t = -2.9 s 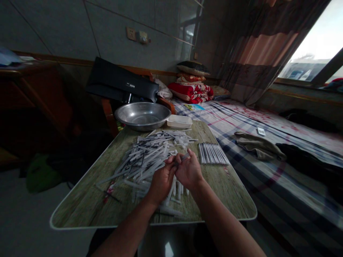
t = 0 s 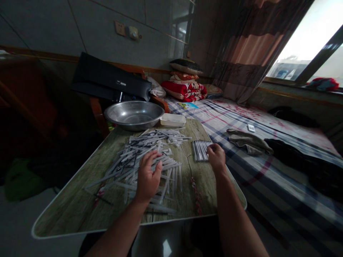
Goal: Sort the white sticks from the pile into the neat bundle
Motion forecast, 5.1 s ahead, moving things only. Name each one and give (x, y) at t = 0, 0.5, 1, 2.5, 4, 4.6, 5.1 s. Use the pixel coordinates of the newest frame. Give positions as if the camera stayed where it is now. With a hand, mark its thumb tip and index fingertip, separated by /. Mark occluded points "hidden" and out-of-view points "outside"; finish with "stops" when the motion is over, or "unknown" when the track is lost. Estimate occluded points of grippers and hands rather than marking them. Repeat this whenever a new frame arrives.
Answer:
white pen barrel: hidden (151, 160) (151, 159) (151, 158) (151, 158) (153, 158) (159, 163)
thin black pen refill: hidden (156, 213) (156, 213) hidden hidden (180, 179) (191, 158)
left hand: (159, 162)/(162, 156) (154, 160)/(156, 155) (154, 160)/(156, 155) (153, 157)/(155, 154) (154, 158)/(156, 155) (156, 158)/(157, 155) (164, 161)/(167, 158)
right hand: (209, 147)/(207, 148) (188, 156)/(186, 156) (185, 164)/(181, 163) (162, 220)/(168, 207) (165, 201)/(164, 202) (191, 181)/(187, 182) (198, 163)/(197, 160)

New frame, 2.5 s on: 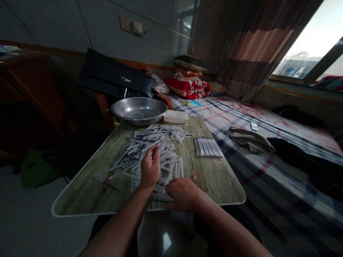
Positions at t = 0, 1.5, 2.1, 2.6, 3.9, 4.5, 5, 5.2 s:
white pen barrel: (156, 151) (156, 151) (157, 151) (163, 156) (179, 160) (179, 161) (149, 146) (145, 146)
thin black pen refill: hidden hidden (183, 171) (194, 151) (186, 158) hidden hidden hidden
left hand: (158, 151)/(159, 148) (159, 151)/(160, 148) (160, 151)/(161, 149) (168, 155)/(170, 152) (176, 162)/(180, 159) (179, 164)/(182, 163) (157, 150)/(158, 150) (152, 149)/(153, 149)
right hand: (166, 207)/(171, 197) (168, 191)/(167, 192) (193, 174)/(189, 174) (200, 156)/(199, 154) (191, 155)/(190, 152) (190, 155)/(187, 156) (179, 152)/(177, 155) (174, 149)/(168, 149)

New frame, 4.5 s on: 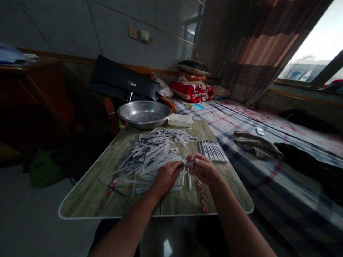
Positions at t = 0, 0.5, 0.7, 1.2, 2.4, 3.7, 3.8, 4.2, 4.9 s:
white pen barrel: (184, 166) (154, 149) (150, 149) (151, 151) (177, 157) (184, 160) stops
left hand: (183, 169)/(186, 168) (162, 154)/(163, 153) (156, 153)/(158, 152) (156, 153)/(158, 152) (174, 161)/(177, 157) (179, 164)/(182, 161) stops
right hand: (195, 160)/(192, 161) (184, 156)/(181, 159) (178, 153)/(172, 153) (171, 150)/(169, 150) (188, 150)/(189, 146) (192, 152)/(198, 163) (194, 150)/(197, 163) (192, 155)/(192, 157) (192, 152)/(194, 161)

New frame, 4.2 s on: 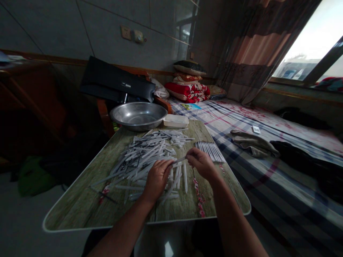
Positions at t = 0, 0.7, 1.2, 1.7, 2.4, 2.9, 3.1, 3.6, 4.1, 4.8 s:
white pen barrel: (179, 161) (179, 160) (178, 161) (160, 152) (160, 152) (162, 153) (163, 156) (167, 161) (153, 154) (161, 157)
left hand: (172, 166)/(176, 162) (172, 166)/(175, 162) (172, 165)/(175, 162) (162, 159)/(164, 157) (162, 160)/(164, 158) (163, 160)/(165, 159) (165, 160)/(167, 159) (169, 163)/(172, 161) (162, 157)/(159, 157) (162, 157)/(159, 156)
right hand: (187, 157)/(187, 160) (187, 154)/(189, 163) (185, 155)/(189, 163) (184, 157)/(181, 158) (181, 159)/(179, 158) (179, 161)/(178, 160) (182, 159)/(180, 158) (187, 150)/(187, 148) (185, 153)/(185, 151) (179, 156)/(178, 156)

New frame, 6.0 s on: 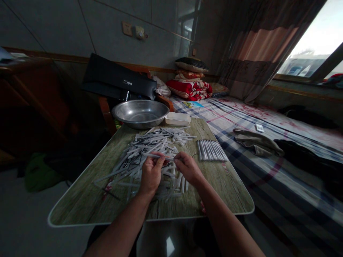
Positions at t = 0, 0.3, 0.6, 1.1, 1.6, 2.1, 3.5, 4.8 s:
white pen barrel: (159, 156) (161, 156) (162, 156) (169, 158) (203, 151) (202, 150) (199, 149) (197, 150)
right hand: (175, 161)/(175, 163) (174, 161)/(174, 163) (174, 162)/(174, 164) (180, 166)/(181, 168) (205, 153)/(204, 158) (205, 152)/(206, 156) (203, 155)/(201, 152) (194, 155)/(195, 151)

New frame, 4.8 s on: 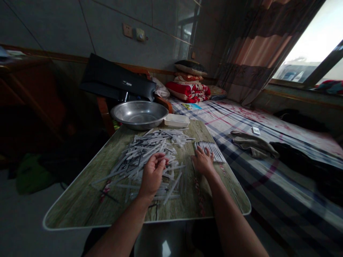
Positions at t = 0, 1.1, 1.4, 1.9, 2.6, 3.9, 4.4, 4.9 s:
white pen barrel: (172, 188) (172, 188) (174, 187) (174, 166) (160, 158) (166, 158) (171, 158) (172, 162)
thin black pen refill: hidden hidden hidden hidden hidden (179, 153) (191, 152) (191, 155)
left hand: (166, 159)/(164, 156) (157, 157)/(155, 153) (160, 157)/(158, 153) (175, 167)/(176, 163) (163, 157)/(163, 154) (170, 160)/(169, 158) (171, 162)/(172, 157) (174, 165)/(177, 159)
right hand: (192, 156)/(193, 153) (179, 163)/(176, 163) (183, 175)/(177, 173) (182, 169)/(178, 167) (176, 163)/(175, 162) (187, 156)/(186, 156) (207, 151)/(207, 150) (205, 152)/(205, 150)

